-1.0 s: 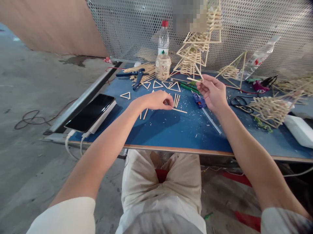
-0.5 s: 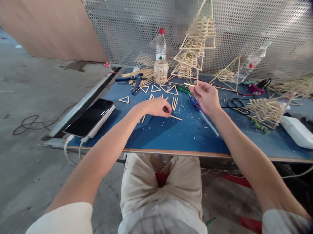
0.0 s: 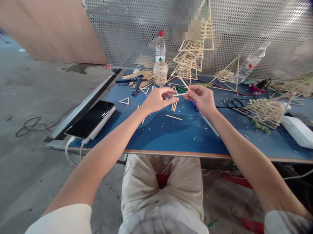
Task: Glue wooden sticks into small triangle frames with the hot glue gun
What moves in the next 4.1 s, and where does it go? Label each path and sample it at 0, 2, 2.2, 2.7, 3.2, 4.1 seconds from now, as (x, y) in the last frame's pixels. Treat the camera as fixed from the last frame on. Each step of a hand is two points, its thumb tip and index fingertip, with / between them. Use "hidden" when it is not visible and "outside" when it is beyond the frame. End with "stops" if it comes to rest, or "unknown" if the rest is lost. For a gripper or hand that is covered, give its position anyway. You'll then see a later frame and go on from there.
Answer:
V-shaped pair of glued wooden sticks: (183, 90) (173, 87) (173, 85) (177, 87) (178, 87) (173, 77)
blue hot glue gun: (195, 106) (210, 80) (212, 81) (214, 81) (214, 82) (212, 84)
left hand: (179, 99)/(176, 94) (166, 83)/(171, 86) (167, 84)/(171, 85) (171, 85)/(173, 88) (171, 84)/(173, 88) (164, 79)/(167, 80)
right hand: (185, 91)/(187, 88) (204, 87)/(203, 89) (206, 82)/(200, 92) (210, 82)/(204, 96) (210, 83)/(207, 96) (209, 82)/(202, 96)

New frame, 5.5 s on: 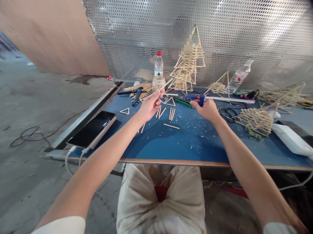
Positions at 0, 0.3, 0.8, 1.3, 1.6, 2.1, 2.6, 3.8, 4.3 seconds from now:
V-shaped pair of glued wooden sticks: (169, 89) (168, 89) (169, 90) (168, 91) (170, 93) (174, 100) (174, 100) (176, 103) (176, 103)
blue hot glue gun: (197, 99) (194, 112) stops
single wooden stick: (171, 126) (171, 126) (170, 129) (185, 100) (190, 99) (190, 100) (187, 102) (185, 105) (184, 105)
left hand: (161, 90)/(164, 92) (160, 90)/(163, 91) (162, 91)/(163, 93) (161, 91)/(162, 94) (164, 95)/(165, 97) (169, 98)/(168, 99) (169, 98)/(169, 100) (170, 101)/(171, 103) (171, 100)/(170, 104)
right hand: (190, 102)/(195, 106) (199, 114)/(196, 108) (173, 130)/(176, 129) (185, 105)/(184, 104) (185, 102)/(188, 101) (185, 104)/(186, 103) (184, 101)/(184, 103) (182, 104)/(182, 104) (182, 104)/(182, 104)

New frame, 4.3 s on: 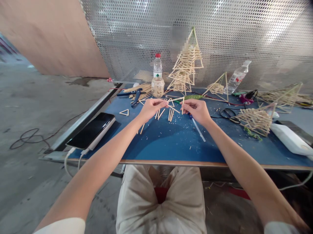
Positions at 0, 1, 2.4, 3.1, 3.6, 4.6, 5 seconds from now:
left hand: (169, 101)/(169, 105) (170, 102)/(169, 107) (170, 102)/(171, 100) (170, 103)/(171, 104) (170, 102)/(171, 103) (170, 102)/(171, 101) (171, 104)/(171, 98)

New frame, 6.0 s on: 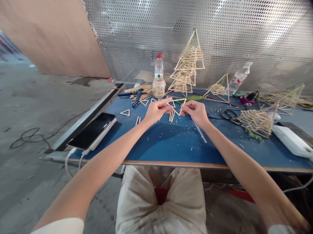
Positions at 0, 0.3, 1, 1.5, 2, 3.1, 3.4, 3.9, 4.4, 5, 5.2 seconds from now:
V-shaped pair of glued wooden sticks: (177, 105) (177, 105) (176, 103) (176, 104) (174, 103) (169, 107) (165, 114) (167, 116) (168, 110) (171, 111) (171, 111)
single wooden stick: (182, 107) (182, 107) (182, 106) (182, 107) (180, 106) (172, 115) (173, 118) (174, 118) (175, 113) stops
left hand: (174, 107)/(173, 98) (174, 107)/(173, 98) (175, 106)/(171, 95) (172, 104)/(172, 97) (171, 102)/(170, 94) (169, 100)/(170, 99) (169, 102)/(169, 102) (172, 114)/(171, 114) (170, 107)/(170, 108) (172, 109)/(174, 108) (172, 109)/(174, 108)
right hand: (180, 106)/(182, 108) (179, 106)/(182, 108) (180, 105)/(182, 107) (179, 106)/(182, 108) (179, 107)/(181, 108) (177, 112)/(178, 112) (177, 114)/(177, 113) (178, 112)/(178, 112) (182, 107)/(181, 104) (179, 108)/(179, 109) (180, 108)/(179, 109)

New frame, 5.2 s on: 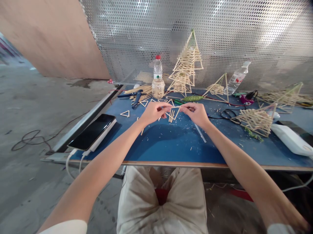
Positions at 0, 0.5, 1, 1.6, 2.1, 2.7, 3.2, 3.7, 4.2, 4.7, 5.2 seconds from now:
V-shaped pair of glued wooden sticks: (171, 111) (171, 112) (170, 111) (171, 104) (172, 102) (173, 103) (173, 103) (174, 108) (173, 112) (172, 111) (170, 111)
single wooden stick: (177, 113) (177, 114) (177, 114) (177, 103) (179, 102) (180, 102) (180, 103) (180, 112) (178, 117) (177, 117) (175, 118)
left hand: (171, 109)/(173, 109) (171, 109)/(173, 109) (172, 108)/(173, 109) (168, 101)/(168, 100) (169, 102)/(168, 101) (169, 104)/(169, 106) (169, 104)/(168, 106) (171, 105)/(168, 106) (172, 108)/(171, 106) (172, 108)/(168, 106) (169, 107)/(167, 108)
right hand: (179, 108)/(178, 109) (178, 108)/(178, 111) (178, 108)/(179, 110) (176, 111)/(176, 112) (177, 110)/(177, 111) (178, 109)/(178, 112) (177, 110)/(178, 112) (177, 115)/(178, 112) stops

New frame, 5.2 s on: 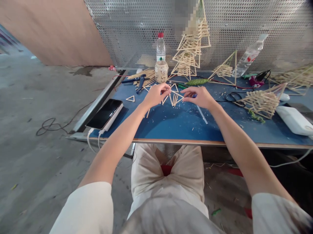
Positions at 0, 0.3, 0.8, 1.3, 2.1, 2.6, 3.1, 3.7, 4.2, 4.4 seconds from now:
V-shaped pair of glued wooden sticks: (174, 95) (173, 95) (168, 97) (168, 99) (169, 100) (176, 92) stops
single wooden stick: (178, 101) (177, 102) (175, 98) (174, 100) (176, 100) (182, 93) stops
left hand: (172, 91)/(171, 92) (171, 91)/(171, 91) (170, 89)/(172, 88) (174, 90)/(172, 86) (175, 91)/(173, 84) (174, 94)/(172, 90) (173, 95)/(172, 92) (172, 95)/(172, 94) stops
right hand: (181, 100)/(180, 93) (180, 99)/(179, 98) (178, 102)/(177, 99) (176, 108)/(172, 86) (175, 110)/(172, 89) (179, 104)/(180, 82) (181, 102)/(182, 78) stops

